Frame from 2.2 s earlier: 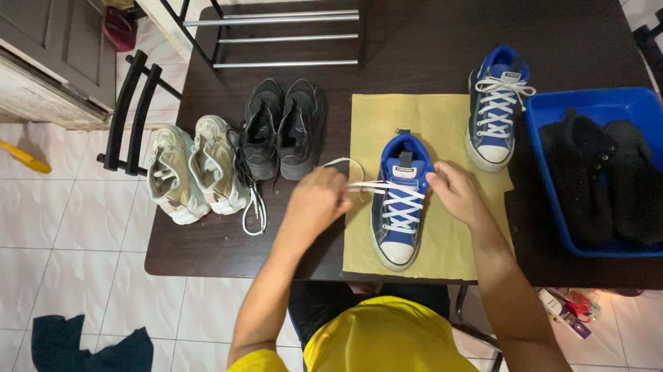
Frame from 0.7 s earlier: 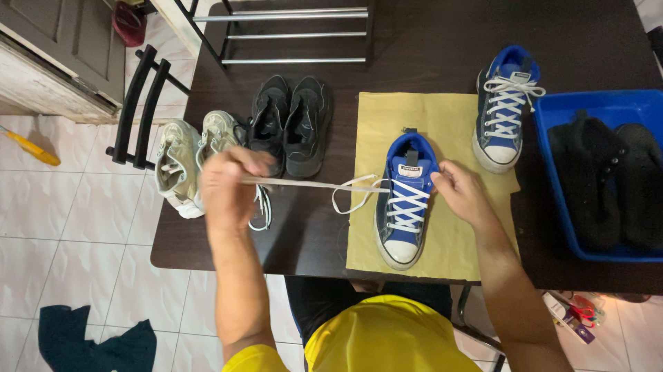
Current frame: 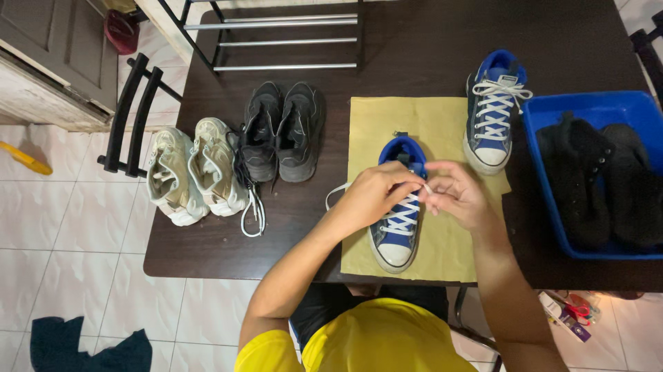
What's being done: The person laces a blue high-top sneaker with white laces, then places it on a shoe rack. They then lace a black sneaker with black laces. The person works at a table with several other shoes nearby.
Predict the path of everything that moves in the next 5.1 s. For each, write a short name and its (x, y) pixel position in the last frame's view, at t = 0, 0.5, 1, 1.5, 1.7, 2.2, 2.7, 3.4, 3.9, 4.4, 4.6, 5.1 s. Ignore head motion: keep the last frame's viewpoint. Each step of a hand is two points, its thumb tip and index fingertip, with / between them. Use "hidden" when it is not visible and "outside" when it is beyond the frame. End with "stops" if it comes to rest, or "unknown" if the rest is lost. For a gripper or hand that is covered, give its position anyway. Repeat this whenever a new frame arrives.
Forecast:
white shoelace: (401, 209) (402, 203) (409, 209) (411, 214) (410, 216) (411, 213) (409, 204) (404, 205) (405, 204) (403, 203) (404, 202) (414, 199)
left hand: (415, 189)/(419, 182) (381, 195)/(382, 180) (421, 195)/(424, 183) (416, 198)/(415, 192) (415, 202)/(417, 194) (419, 200)/(421, 193) (404, 194)/(407, 180) (381, 189)/(377, 182) (373, 182)/(370, 170) (376, 182)/(377, 182) (374, 181)/(373, 180) (405, 166)/(399, 154)
right hand: (434, 198)/(429, 174) (426, 186)/(422, 186) (431, 182)/(430, 190) (429, 182)/(425, 187) (429, 183)/(426, 190) (434, 193)/(430, 192) (569, 163)/(571, 166) (437, 182)/(427, 188) (442, 190)/(436, 186) (433, 187)/(432, 188) (439, 186)/(438, 187) (565, 217)/(549, 216)

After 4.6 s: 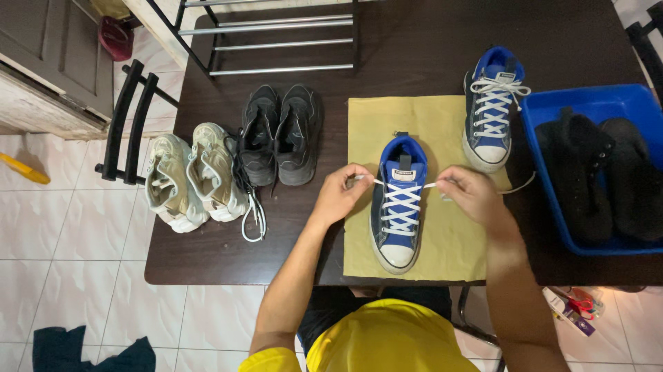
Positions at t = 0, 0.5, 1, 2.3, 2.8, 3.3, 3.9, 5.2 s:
left hand: (370, 181)/(370, 180) (401, 165)/(394, 153) (397, 168)/(389, 166) (393, 180)/(389, 186) (389, 172)/(385, 174) (376, 180)/(376, 173) (376, 179)/(376, 173) (271, 162)/(270, 163)
right hand: (436, 184)/(435, 185) (564, 212)/(547, 210) (541, 170)/(525, 159) (387, 198)/(382, 168) (397, 178)/(397, 169) (393, 186)/(392, 176) (388, 183)/(384, 175) (421, 176)/(417, 161)

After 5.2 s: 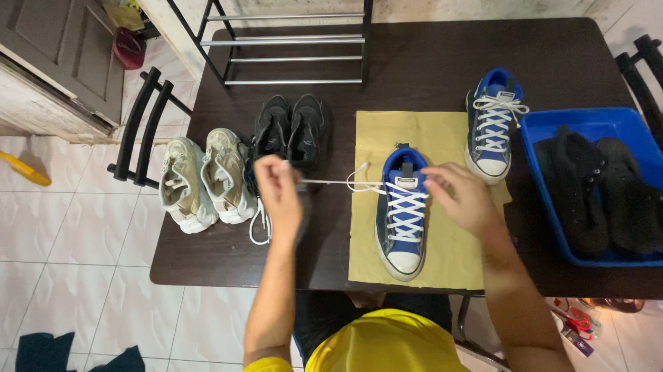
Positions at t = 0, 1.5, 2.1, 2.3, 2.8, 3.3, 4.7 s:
left hand: (285, 165)/(283, 166) (382, 186)/(381, 186) (374, 182)/(372, 171) (376, 183)/(373, 177) (373, 188)/(375, 189) (369, 181)/(373, 179) (370, 201)/(369, 189)
right hand: (426, 185)/(422, 170) (400, 179)/(409, 173) (417, 179)/(417, 168) (401, 200)/(406, 190) (385, 193)/(386, 186) (399, 195)/(396, 190) (442, 156)/(434, 155)

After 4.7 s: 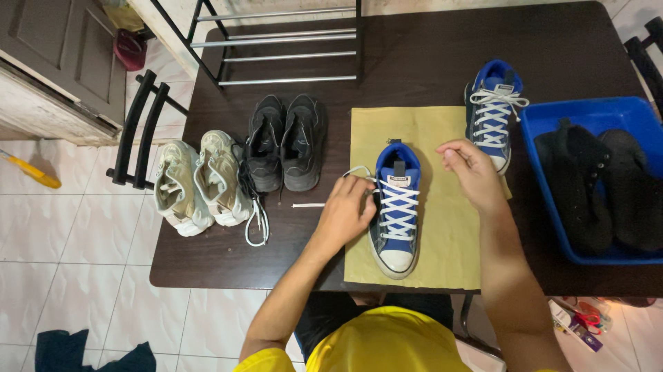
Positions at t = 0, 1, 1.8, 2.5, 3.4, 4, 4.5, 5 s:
white shoelace: (394, 205) (406, 206) (410, 209) stops
left hand: (370, 199)/(370, 188) (398, 190)/(424, 187) (417, 194)/(417, 184) (422, 186)/(421, 182) (421, 187)/(419, 180) (418, 189)/(419, 188) (425, 191)/(422, 194) (421, 190)/(422, 180)
right hand: (444, 153)/(437, 152) (427, 178)/(430, 168) (431, 176)/(424, 183) (430, 177)/(424, 184) (430, 186)/(429, 185) (424, 199)/(423, 188) (429, 183)/(432, 185) (426, 171)/(429, 193)

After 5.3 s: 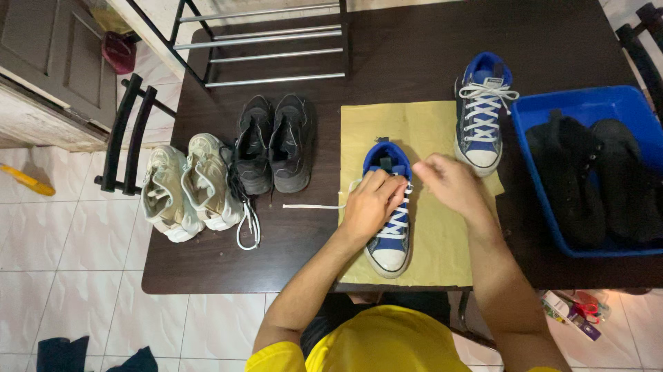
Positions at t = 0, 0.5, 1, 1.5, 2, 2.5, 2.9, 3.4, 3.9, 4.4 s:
white shoelace: (397, 211) (397, 212) (397, 212) (397, 212) (395, 205) (389, 204) (394, 203) (397, 197) (395, 207) (393, 205)
left hand: (405, 188)/(403, 180) (404, 184)/(403, 179) (406, 184)/(407, 178) (405, 187)/(405, 181) (393, 195)/(394, 181) (377, 196)/(371, 186) (396, 175)/(392, 152) (409, 168)/(406, 163) (406, 173)/(400, 165) (371, 186)/(366, 183)
right hand: (420, 166)/(424, 172) (416, 172)/(412, 176) (418, 180)/(412, 178) (413, 184)/(415, 183) (559, 142)/(561, 142) (414, 182)/(415, 175) (421, 183)/(421, 180) (426, 167)/(423, 174) (428, 180)/(424, 183) (423, 175)/(423, 183)

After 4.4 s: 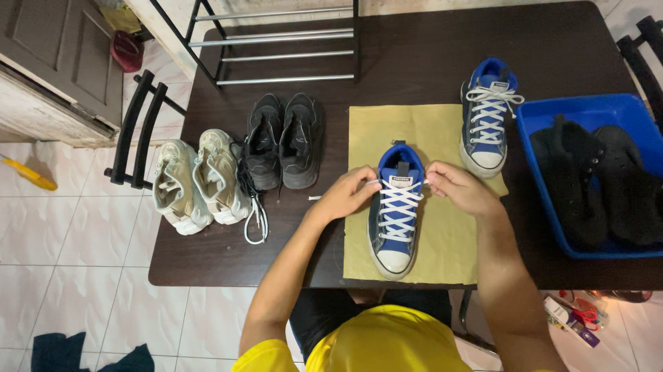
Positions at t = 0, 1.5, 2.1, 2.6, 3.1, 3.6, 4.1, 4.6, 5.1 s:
white shoelace: (398, 206) (406, 206) (406, 219) (408, 215) (402, 235) (403, 210) (405, 206) stops
left hand: (377, 187)/(372, 184) (407, 177)/(423, 172) (429, 195)/(433, 190) (412, 199)/(431, 189) (421, 209)/(419, 205) (407, 194)/(414, 185) (381, 194)/(393, 180) (379, 191)/(373, 174) (398, 205)/(388, 187)
right hand: (428, 177)/(428, 186) (451, 164)/(449, 170) (436, 200)/(435, 194) (432, 179)/(433, 179) (426, 185)/(410, 185) (439, 179)/(434, 174) (485, 194)/(482, 189) (448, 203)/(447, 178) (425, 203)/(425, 178)

